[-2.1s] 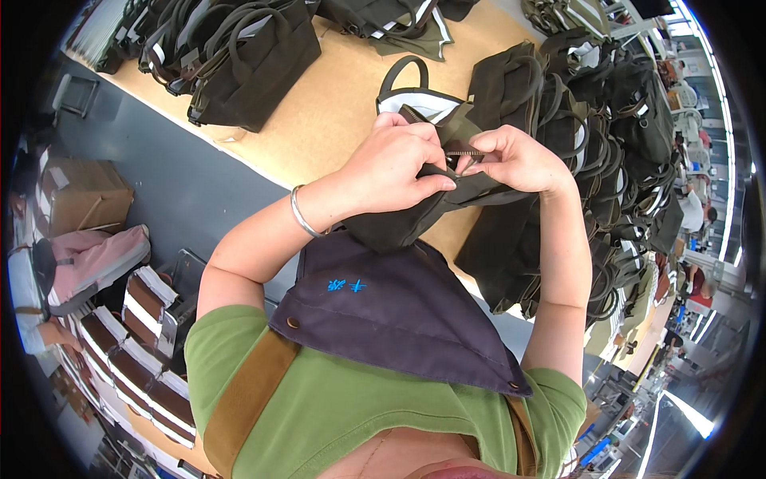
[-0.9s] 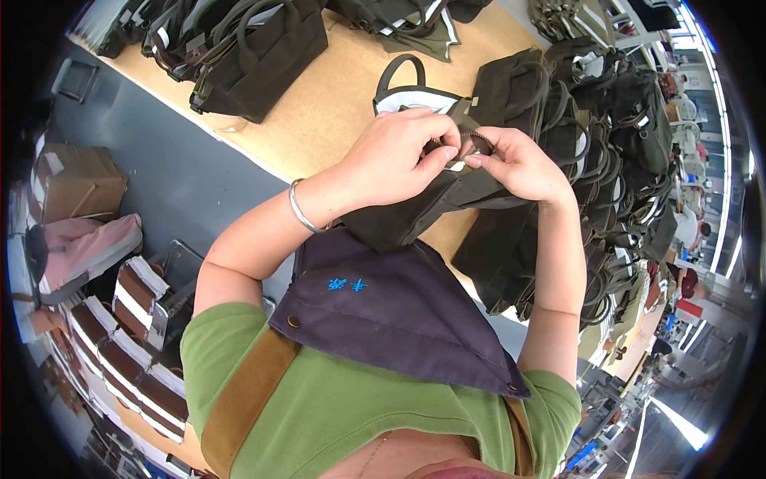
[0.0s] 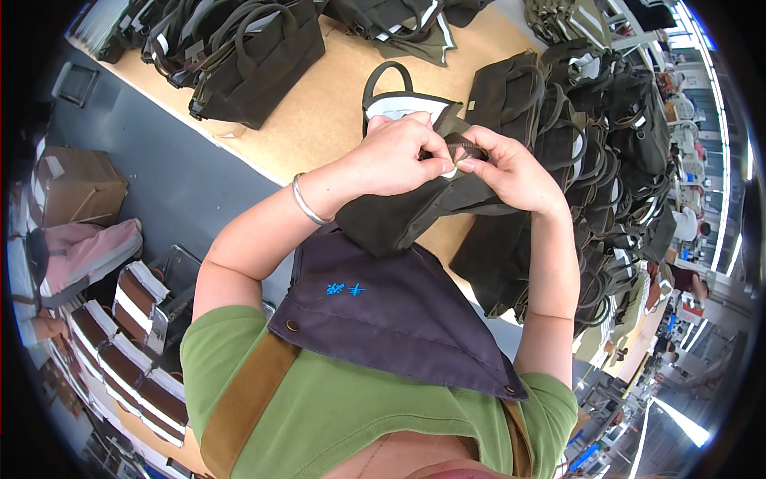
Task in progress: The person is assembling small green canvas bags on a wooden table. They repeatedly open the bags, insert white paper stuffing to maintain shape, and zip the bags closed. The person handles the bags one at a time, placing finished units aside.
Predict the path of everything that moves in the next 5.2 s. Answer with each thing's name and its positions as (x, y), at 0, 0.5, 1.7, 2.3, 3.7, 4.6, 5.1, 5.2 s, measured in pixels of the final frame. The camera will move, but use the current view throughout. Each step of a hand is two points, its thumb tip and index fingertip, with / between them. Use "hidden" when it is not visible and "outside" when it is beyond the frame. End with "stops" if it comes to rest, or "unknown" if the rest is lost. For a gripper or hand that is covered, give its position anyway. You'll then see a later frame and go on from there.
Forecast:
left hand: (445, 171)/(440, 171) (441, 170)/(439, 167) (436, 172)/(436, 167) (432, 186)/(430, 172) (440, 187)/(430, 176) (414, 170)/(430, 164) stops
right hand: (460, 166)/(454, 157) (459, 168)/(453, 153) (459, 167)/(451, 160) (463, 172)/(452, 167) (473, 178)/(454, 176) (453, 192)/(450, 186) stops

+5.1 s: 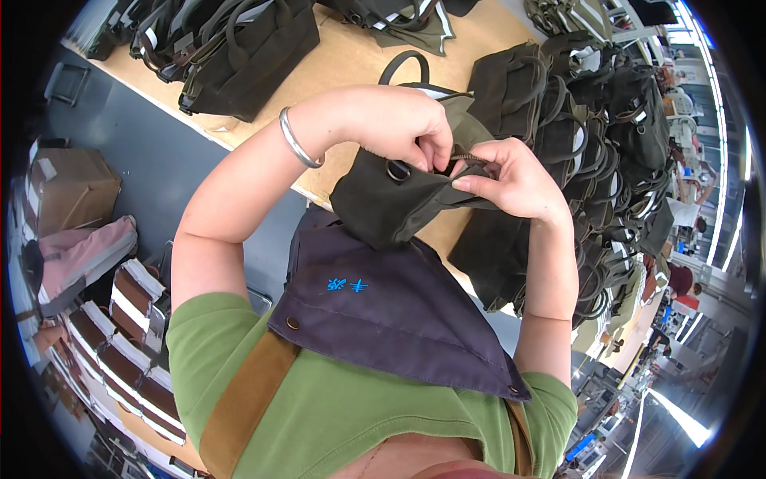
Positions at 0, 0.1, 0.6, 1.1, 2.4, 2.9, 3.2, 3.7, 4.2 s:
dark green canvas bag: (413, 186) (413, 186) (413, 187) (415, 200) (412, 176) (412, 182) (414, 186) (413, 184) (429, 187)
left hand: (419, 165)/(438, 167) (416, 163)/(437, 165) (433, 173)/(441, 171) (438, 190)/(439, 179) (453, 147)/(449, 144) (455, 152)/(452, 148) (449, 151)/(453, 149) (451, 154)/(451, 152) (450, 164)/(451, 147)
right hand: (457, 185)/(456, 180) (456, 185)/(455, 179) (458, 186)/(457, 182) (456, 185)/(456, 172) (475, 169)/(485, 161) (472, 166)/(481, 163) (469, 167)/(481, 164) (469, 168)/(481, 166) (481, 166)/(494, 148)

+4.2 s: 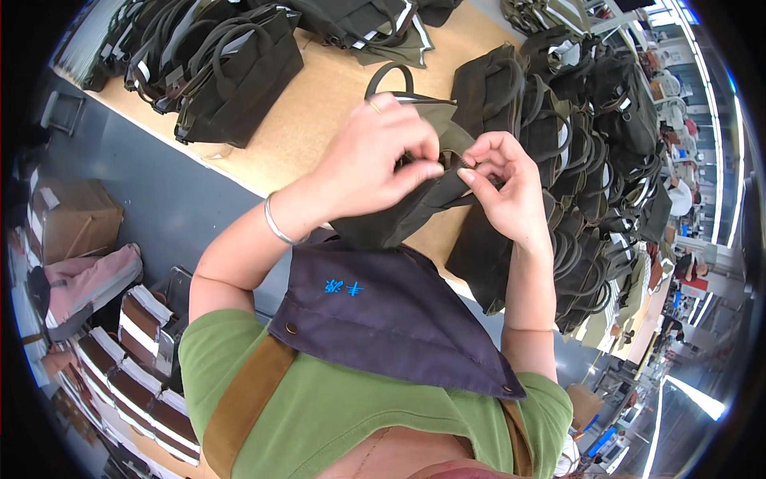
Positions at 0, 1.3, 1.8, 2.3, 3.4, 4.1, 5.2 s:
dark green canvas bag: (413, 198) (411, 144) (398, 184) (415, 155) (408, 140) (417, 168) (423, 200)
left hand: (430, 173)/(429, 157) (452, 199)/(444, 193) (361, 140)/(393, 132) (384, 197)/(395, 190) (399, 153)/(393, 148) (401, 178)/(401, 166) (419, 184)/(416, 167)
right hand: (462, 172)/(472, 154) (466, 182)/(480, 170) (458, 196)/(463, 161) (477, 173)/(470, 150) (416, 217)/(416, 195) (430, 176)/(425, 168) (449, 191)/(440, 186)

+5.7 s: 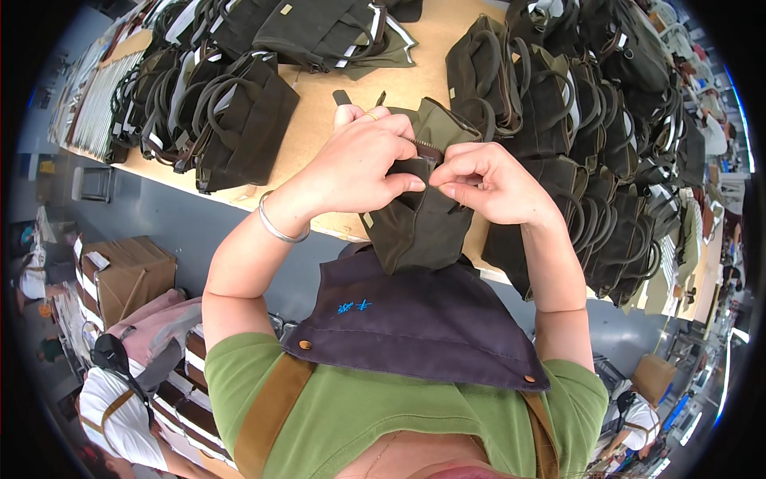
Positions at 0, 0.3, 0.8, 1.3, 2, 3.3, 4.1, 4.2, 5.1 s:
left hand: (411, 189)/(403, 170) (410, 187)/(402, 169) (409, 164)/(401, 155) (417, 154)/(409, 149) (415, 161)/(407, 154) (406, 165)/(403, 159) (404, 163)/(402, 155) (404, 168)/(404, 159) (386, 169)/(363, 155)
right hand: (444, 192)/(432, 188) (435, 195)/(434, 189) (441, 155)/(438, 155) (439, 153)/(434, 148) (438, 160)/(432, 154) (417, 194)/(425, 184) (405, 190)/(414, 182) (404, 193)/(412, 184) (445, 217)/(452, 181)

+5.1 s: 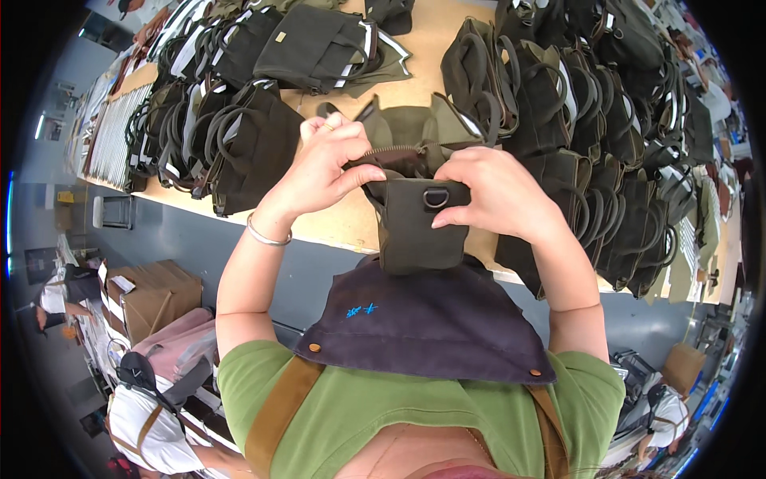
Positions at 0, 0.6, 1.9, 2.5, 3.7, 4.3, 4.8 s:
dark green canvas bag: (416, 192) (416, 198) (410, 154) (412, 166) (484, 201) (475, 181) (475, 181)
dark green canvas bag: (317, 48) (317, 48) (317, 48) (317, 48) (317, 48) (321, 9) (370, 160)
left hand: (383, 182)/(360, 171) (417, 200)/(419, 190) (414, 227)/(410, 219) (361, 183)/(335, 161) (365, 115)/(364, 92) outside (278, 140)/(291, 136)
right hand: (444, 223)/(448, 186) (455, 188)/(446, 183) (447, 220)/(431, 213) (459, 182)/(482, 146) (534, 199)/(551, 178) (490, 207)/(500, 189) (423, 171)/(435, 145)

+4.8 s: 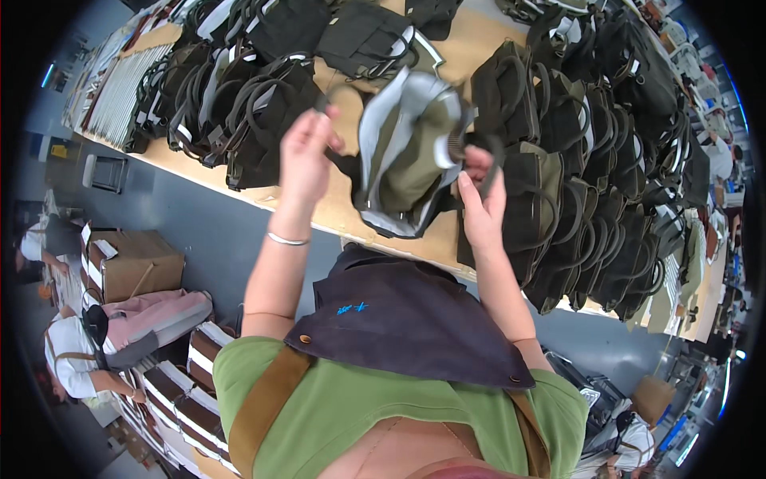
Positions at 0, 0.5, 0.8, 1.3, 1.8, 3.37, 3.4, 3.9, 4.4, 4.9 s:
dark green canvas bag: (407, 156) (398, 161) (400, 167) (401, 167) (402, 164) (370, 206) (369, 206) (370, 211) stops
left hand: (322, 117)/(334, 115) (413, 192)/(421, 157) (405, 166)/(407, 148) (370, 170)/(380, 169) (383, 195)/(395, 191) (379, 192)/(369, 180) (379, 192)/(369, 180) (380, 192)/(371, 182) (383, 195)/(372, 187) (381, 195)/(372, 188)
right hand: (457, 176)/(472, 154) (457, 174)/(483, 148) (433, 145)/(419, 123) (421, 182)/(397, 153) (431, 177)/(425, 170) (407, 172)/(397, 170) (406, 172)/(396, 171) (415, 176)/(398, 177) stops

